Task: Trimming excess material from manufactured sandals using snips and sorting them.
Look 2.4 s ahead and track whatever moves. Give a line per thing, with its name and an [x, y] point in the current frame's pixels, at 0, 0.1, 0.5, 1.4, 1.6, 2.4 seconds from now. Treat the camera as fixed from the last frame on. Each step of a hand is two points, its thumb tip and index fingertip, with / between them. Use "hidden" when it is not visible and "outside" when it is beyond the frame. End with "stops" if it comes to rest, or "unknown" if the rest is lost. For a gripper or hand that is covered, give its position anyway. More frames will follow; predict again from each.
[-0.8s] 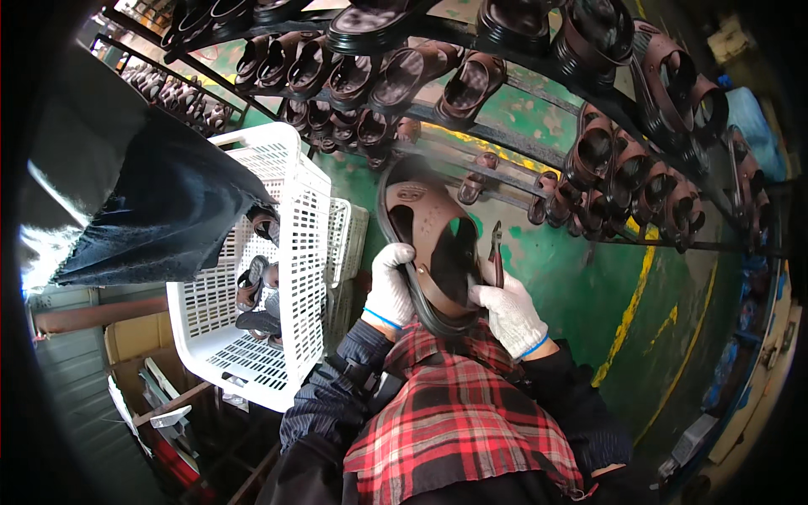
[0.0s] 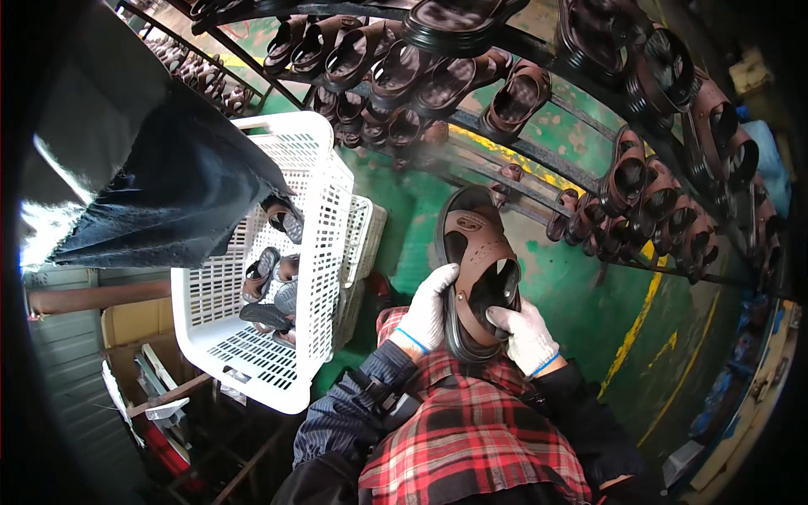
brown sandal with black sole: [477, 271] [477, 272] [523, 235] hidden hidden hidden
metal snips: hidden hidden hidden [391, 162] [316, 203] [295, 222]
sandal with black treaded sole: [264, 314] [264, 314] [264, 314] [264, 314] [266, 316] [291, 318]
left hand: [451, 268]/[467, 263] [448, 267]/[466, 261] [365, 295]/[381, 281] [277, 335]/[274, 335] [271, 322]/[261, 330] [266, 335]/[284, 303]
right hand: [492, 311]/[487, 294] [489, 309]/[485, 292] [525, 268]/[528, 256] [385, 189]/[384, 168] [319, 213]/[312, 198] [296, 257]/[302, 241]

